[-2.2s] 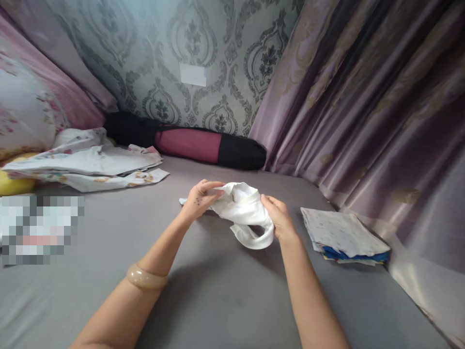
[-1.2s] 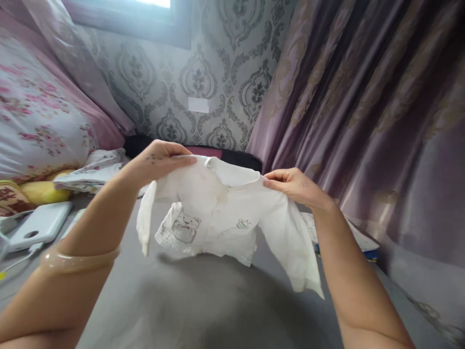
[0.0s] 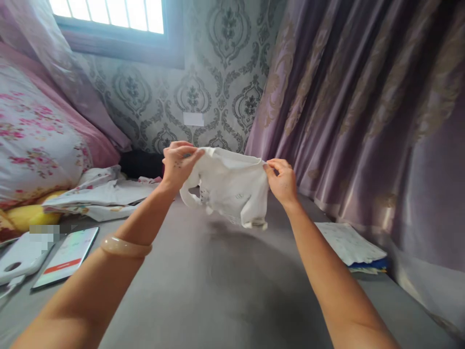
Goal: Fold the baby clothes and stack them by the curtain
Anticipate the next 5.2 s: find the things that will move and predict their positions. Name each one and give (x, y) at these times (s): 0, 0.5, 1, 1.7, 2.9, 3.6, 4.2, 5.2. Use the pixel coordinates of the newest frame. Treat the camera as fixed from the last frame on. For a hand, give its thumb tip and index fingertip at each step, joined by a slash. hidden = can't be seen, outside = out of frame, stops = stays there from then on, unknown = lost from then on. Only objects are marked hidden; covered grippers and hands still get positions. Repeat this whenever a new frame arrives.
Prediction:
white baby shirt with bear print: (230, 189) (225, 198) (224, 196) (216, 226) (210, 269) (213, 266) (215, 258) (214, 252)
left hand: (210, 158)/(208, 163) (204, 161)/(204, 166) (201, 163)/(203, 166) (175, 183)/(181, 182) (201, 215)/(197, 215) (206, 213)/(205, 215) (208, 210)/(204, 212) (179, 213)/(173, 220)
right hand: (262, 167)/(259, 170) (257, 168)/(254, 171) (259, 169)/(253, 171) (268, 193)/(262, 188) (238, 218)/(239, 220) (237, 217)/(238, 220) (235, 213)/(235, 214) (256, 227)/(258, 233)

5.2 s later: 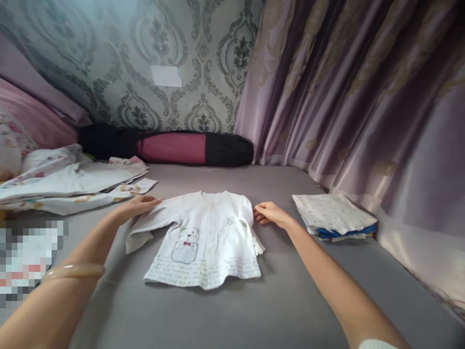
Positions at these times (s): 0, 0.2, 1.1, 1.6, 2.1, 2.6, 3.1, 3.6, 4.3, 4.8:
left hand: (163, 199)/(159, 206) (154, 205)/(149, 210) unknown
right hand: (252, 207)/(254, 213) (256, 224)/(258, 228) (274, 217)/(272, 215) (286, 213)/(279, 213) (242, 209)/(241, 203) (251, 214)/(248, 208) (250, 256)/(262, 269) (258, 256)/(266, 264) (226, 253)/(228, 264) (223, 253)/(216, 249)

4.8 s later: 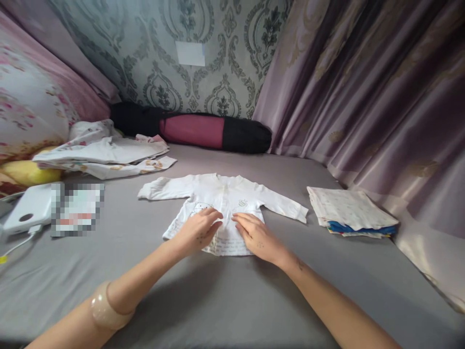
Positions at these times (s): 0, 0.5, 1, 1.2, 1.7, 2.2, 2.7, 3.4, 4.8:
left hand: (221, 224)/(223, 223) (235, 238)/(232, 216) (236, 237)/(232, 214) (235, 237)/(231, 216) (233, 236)/(229, 212) (224, 221)/(218, 207) (221, 223)/(202, 197) (227, 229)/(222, 206) (239, 204)/(234, 210)
right hand: (236, 227)/(229, 224) (232, 215)/(234, 202) (228, 192)/(235, 184) (234, 182)/(236, 177) (241, 175)/(240, 175) (218, 172)/(216, 172) (215, 172)/(215, 172) (234, 198)/(232, 188) (286, 201)/(279, 201)

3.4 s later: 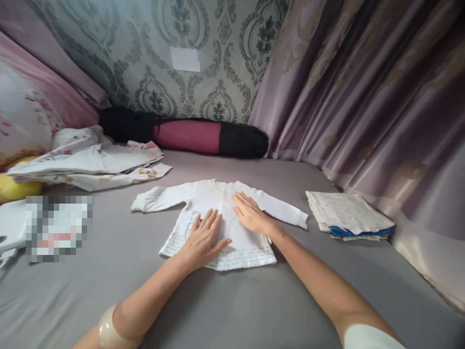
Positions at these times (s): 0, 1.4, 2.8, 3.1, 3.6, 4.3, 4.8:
left hand: (228, 241)/(222, 215) (240, 213)/(234, 219) (256, 206)/(256, 194) (256, 206)/(256, 194) (255, 207)/(256, 194) (233, 202)/(234, 192) (215, 200)/(216, 189)
right hand: (234, 207)/(231, 196) (287, 207)/(279, 207) (291, 200)/(290, 203) (285, 184)/(285, 185) unknown

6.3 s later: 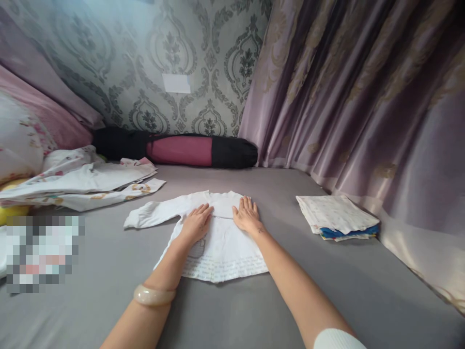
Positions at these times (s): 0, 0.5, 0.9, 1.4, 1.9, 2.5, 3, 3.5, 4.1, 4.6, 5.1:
left hand: (209, 216)/(213, 209) (214, 215)/(218, 207) (216, 219)/(218, 210) (213, 215)/(214, 207) (206, 209)/(209, 205) (190, 199)/(194, 198) (173, 197)/(177, 195) (151, 199)/(154, 197) (140, 212)/(136, 211) (148, 214)/(135, 220) (139, 204)/(136, 208)
right hand: (234, 207)/(242, 199) (230, 204)/(234, 195) (231, 204)/(233, 195) (220, 201)/(227, 193) (220, 201)/(227, 193) (202, 205)/(205, 196) (201, 205)/(205, 196) (190, 204)/(196, 194) stops

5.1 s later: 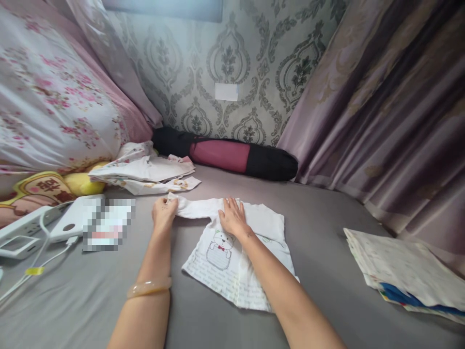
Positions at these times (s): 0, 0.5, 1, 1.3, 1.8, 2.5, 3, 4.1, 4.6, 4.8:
left hand: (177, 199)/(174, 203) (186, 182)/(187, 182) (208, 182)/(205, 187) (225, 189)/(224, 194) (242, 198)/(246, 206) (220, 222)/(229, 209) (219, 223)/(225, 210) (243, 217)/(241, 207) (239, 213)/(236, 204) (238, 214)/(233, 206)
right hand: (220, 211)/(224, 200) (208, 214)/(219, 203) (237, 205)/(233, 203) (250, 209)/(245, 212) (258, 204)/(246, 209) (255, 217)/(254, 213) unknown

